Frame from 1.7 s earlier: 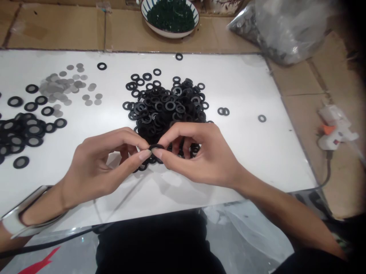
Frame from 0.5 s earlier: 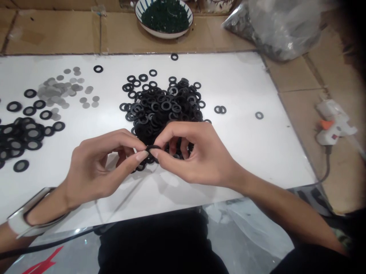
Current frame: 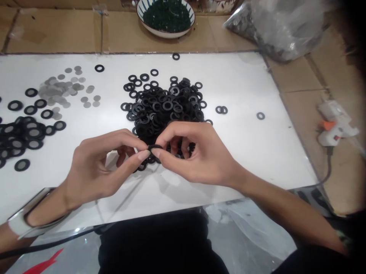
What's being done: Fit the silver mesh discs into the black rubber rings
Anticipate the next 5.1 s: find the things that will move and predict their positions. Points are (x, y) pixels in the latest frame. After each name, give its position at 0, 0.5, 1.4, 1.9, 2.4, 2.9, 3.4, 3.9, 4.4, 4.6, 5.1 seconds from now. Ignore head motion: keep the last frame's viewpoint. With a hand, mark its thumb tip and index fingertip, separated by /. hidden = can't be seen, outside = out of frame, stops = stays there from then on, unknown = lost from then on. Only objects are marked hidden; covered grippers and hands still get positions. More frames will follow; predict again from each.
silver mesh disc: hidden hidden hidden hidden hidden hidden hidden (88, 97) (88, 102) (84, 96) (138, 148)
right hand: (154, 155)/(159, 157) (154, 160)/(159, 154) (155, 152)/(158, 146) (161, 140)/(155, 136) (161, 134)/(156, 133) (161, 128)/(156, 129) (162, 134)/(154, 132) (163, 134)/(155, 130) (163, 134)/(155, 129) (164, 135)/(155, 128) (141, 148)/(137, 139)

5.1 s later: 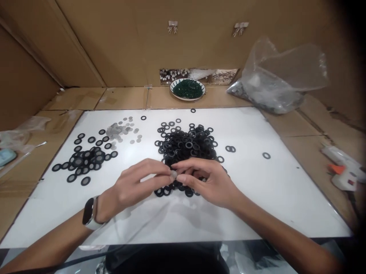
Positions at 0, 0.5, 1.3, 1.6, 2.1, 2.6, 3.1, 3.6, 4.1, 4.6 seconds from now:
silver mesh disc: (173, 175) (179, 170) (180, 165) (180, 166) (178, 173) (179, 173) (176, 175) stops
black rubber ring: hidden hidden (174, 159) (178, 165) (177, 170) (179, 171) (176, 174) stops
right hand: (175, 175)/(171, 168) (179, 171)/(177, 168) (181, 168)/(181, 168) (179, 168)/(182, 166) (177, 177)/(184, 172) (175, 179)/(184, 170) (174, 179)/(180, 175) (175, 179)/(180, 176) (175, 180)/(180, 177) (179, 179)/(181, 179)

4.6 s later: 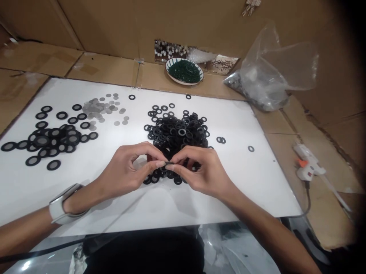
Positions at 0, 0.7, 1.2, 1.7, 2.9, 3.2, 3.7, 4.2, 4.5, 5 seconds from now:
left hand: (164, 163)/(165, 165) (165, 169)/(167, 164) (161, 161)/(162, 161) (163, 162)/(164, 165) (163, 164)/(164, 163) (164, 159)/(163, 161) (163, 162)/(163, 165) (162, 172)/(165, 171) (164, 165)/(166, 164) (165, 164)/(165, 161)
right hand: (169, 167)/(171, 167) (171, 165)/(169, 166) (164, 166)/(168, 162) (165, 166)/(172, 164) (169, 165)/(169, 163) (167, 163)/(173, 163) (173, 165)/(175, 168) (172, 173)/(175, 174) (169, 171)/(174, 167) (172, 169)/(172, 167)

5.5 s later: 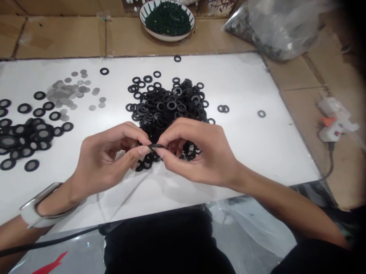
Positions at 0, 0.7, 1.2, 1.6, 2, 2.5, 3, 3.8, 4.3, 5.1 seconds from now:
black rubber ring: (154, 147) (156, 146) (157, 145) (158, 146) (157, 147) (18, 131) hidden hidden hidden hidden
black rubber ring: hidden hidden hidden hidden hidden hidden hidden (90, 91) outside (28, 73)
silver mesh disc: hidden hidden hidden hidden hidden hidden hidden hidden (88, 88) (82, 75)
left hand: (150, 151)/(151, 146) (152, 149)/(150, 147) (151, 151)/(150, 149) (151, 151)/(151, 150) (152, 150)/(150, 151) (23, 130)/(20, 132) (49, 109)/(38, 128) (86, 89)/(92, 92) outside (11, 67)/(37, 78)
right hand: (158, 152)/(158, 153) (160, 151)/(160, 154) (151, 160)/(162, 149) (153, 161)/(163, 150) (156, 158)/(164, 151) (170, 138)/(184, 148) (170, 124)/(194, 141) (144, 112)/(177, 128) (83, 92)/(89, 85) (76, 80)/(84, 75)

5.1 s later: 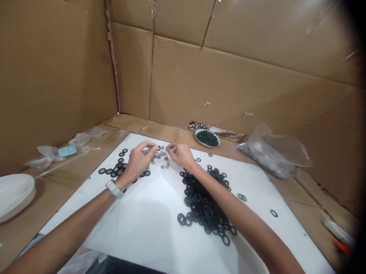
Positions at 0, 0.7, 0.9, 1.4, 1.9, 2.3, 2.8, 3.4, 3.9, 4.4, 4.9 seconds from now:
black rubber ring: (158, 148) (190, 184) (193, 191) (195, 194) (195, 196) (195, 198) (194, 199) (195, 199) (195, 200) (197, 202) (198, 191)
silver mesh disc: (167, 149) (198, 189) (197, 191) (195, 195) (195, 197) (195, 199) (194, 199) (195, 199) (195, 201) (196, 196) (197, 192)
left hand: (158, 146)/(156, 149) (190, 185)/(185, 186) (191, 189)/(185, 190) (191, 195)/(187, 194) (192, 196)/(189, 197) (192, 196)/(189, 198) (193, 197)/(188, 200) (193, 196)/(188, 200) (192, 198)/(187, 202) (190, 204)/(193, 202) (192, 191)/(190, 191)
right hand: (164, 151)/(166, 149) (198, 189)/(198, 190) (198, 191)/(199, 192) (197, 193)/(197, 194) (195, 198)/(198, 198) (196, 201)/(199, 199) (194, 199)/(198, 200) (196, 203)/(198, 201) (198, 203)/(197, 203) (199, 204)/(199, 206) (199, 194)/(200, 193)

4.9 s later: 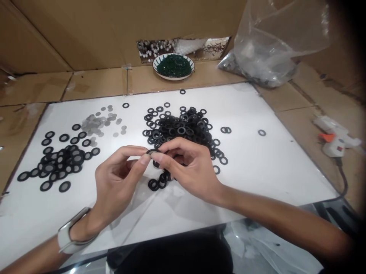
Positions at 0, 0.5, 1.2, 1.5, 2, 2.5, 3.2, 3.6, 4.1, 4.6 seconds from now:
black rubber ring: (153, 153) (155, 152) (155, 157) (159, 161) (154, 154) (155, 156) (159, 166) (155, 159) stops
silver mesh disc: (153, 155) (155, 154) (155, 159) (155, 157) (154, 155) (155, 157) (155, 159) (155, 160) (156, 160) (157, 162)
left hand: (146, 156)/(147, 155) (148, 156)/(150, 156) (147, 158)/(150, 159) (154, 167)/(156, 164) (148, 159)/(151, 158) (147, 159)/(151, 158) (154, 171)/(155, 171) (149, 163)/(151, 163) stops
right hand: (146, 162)/(156, 154) (151, 156)/(159, 154) (156, 163)/(160, 161) (163, 162)/(163, 163) (154, 160)/(158, 158) (153, 163)/(161, 160) (162, 169)/(162, 170) (153, 163)/(160, 163) (160, 161)/(162, 163) (164, 164)/(163, 167)

